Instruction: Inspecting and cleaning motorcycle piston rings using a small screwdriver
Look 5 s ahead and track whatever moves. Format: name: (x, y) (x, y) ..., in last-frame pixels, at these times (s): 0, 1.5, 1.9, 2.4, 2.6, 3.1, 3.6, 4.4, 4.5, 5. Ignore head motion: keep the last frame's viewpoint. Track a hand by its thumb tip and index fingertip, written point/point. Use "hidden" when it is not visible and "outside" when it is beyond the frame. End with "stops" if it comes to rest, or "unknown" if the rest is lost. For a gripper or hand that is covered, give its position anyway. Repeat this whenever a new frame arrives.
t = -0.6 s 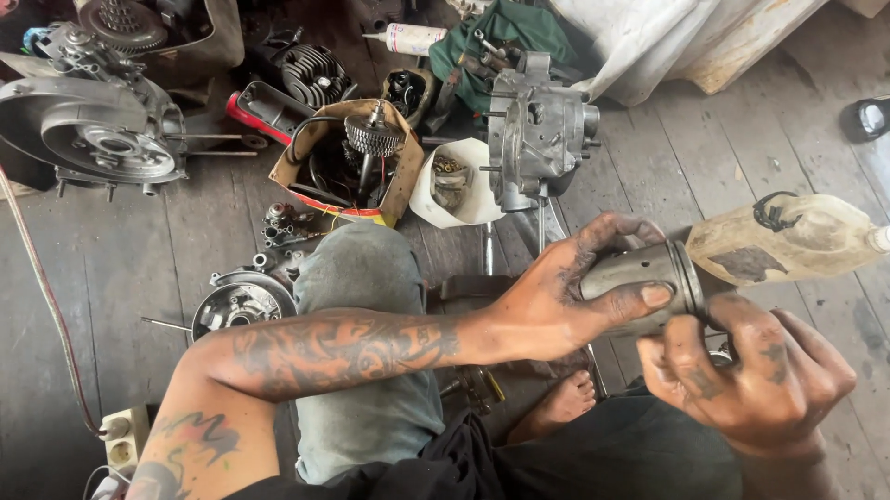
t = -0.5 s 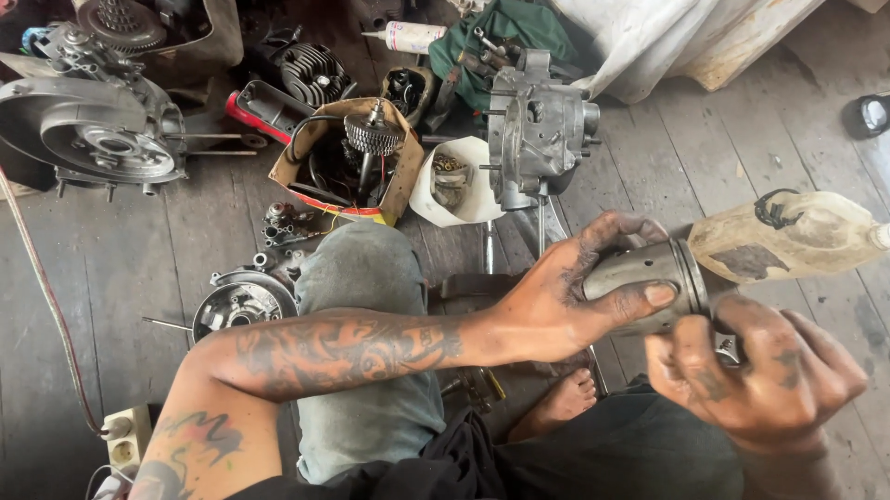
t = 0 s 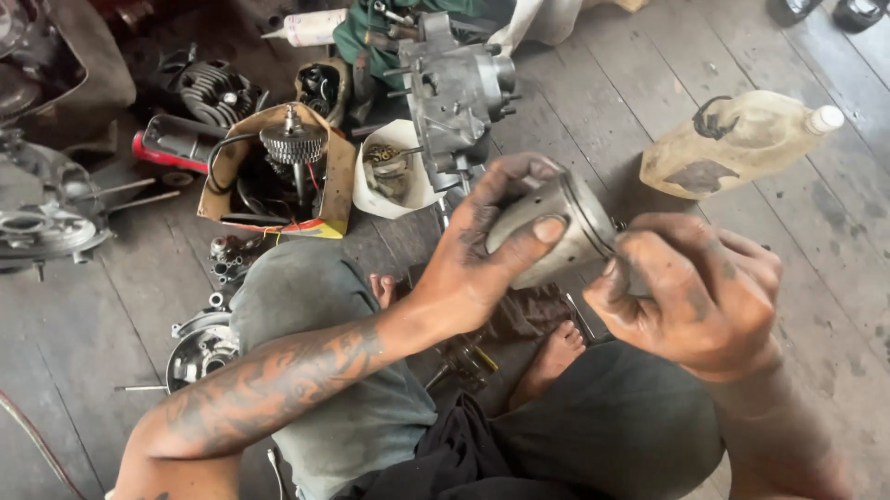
metal piston with connecting rod: (553, 231) (540, 238) (551, 245) (550, 271) (555, 268) (544, 247) (566, 277) (559, 271) (555, 263) (549, 241)
thin shiny piston ring: hidden hidden hidden (599, 228) (586, 229) (739, 240) (602, 270) (611, 267) (605, 260) (596, 234)
thin dark piston ring: hidden hidden hidden (728, 259) (722, 266) (704, 284) (659, 288) (650, 302) (644, 304) (619, 315)
left hand: (552, 235)/(554, 173) (515, 190)/(563, 215) (548, 264)/(563, 217) (540, 249)/(581, 251) (536, 249)/(583, 249) (535, 272)/(566, 215) (565, 340)/(603, 212) (570, 339)/(600, 224) (571, 331)/(595, 214) (578, 312)/(581, 185)
right hand: (615, 243)/(630, 232) (614, 259)/(617, 246) (627, 269)/(631, 262) (635, 261)/(646, 260) (609, 263)/(625, 250) (710, 232)/(738, 207) (619, 245)/(622, 222) (633, 252)/(638, 234) (634, 265)/(635, 248) (620, 272)/(620, 265)

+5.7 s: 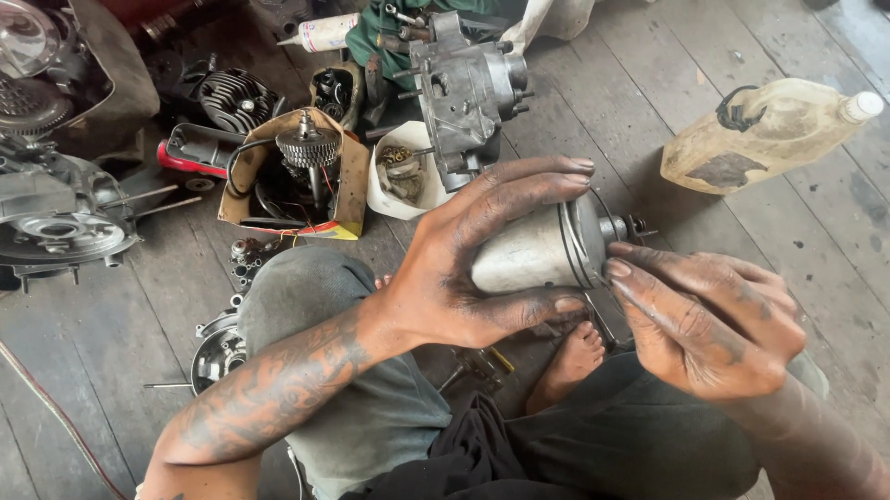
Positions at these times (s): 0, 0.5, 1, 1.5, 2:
metal piston with connecting rod: (540, 247) (531, 249) (537, 232) (544, 202) (551, 215)
thin shiny piston ring: (588, 237) (580, 243) (581, 225) (584, 194) (584, 204)
thin dark piston ring: (620, 314) (627, 313) (638, 293) (640, 273) (636, 272)
left hand: (576, 314)/(575, 191) (569, 311)/(565, 194) (569, 280)/(557, 174) (571, 248)/(548, 143) (581, 266)/(544, 164)
right hand: (620, 276)/(620, 271) (600, 293)/(630, 283) (611, 264)/(634, 270) (617, 242)/(645, 250) (607, 252)/(647, 247)

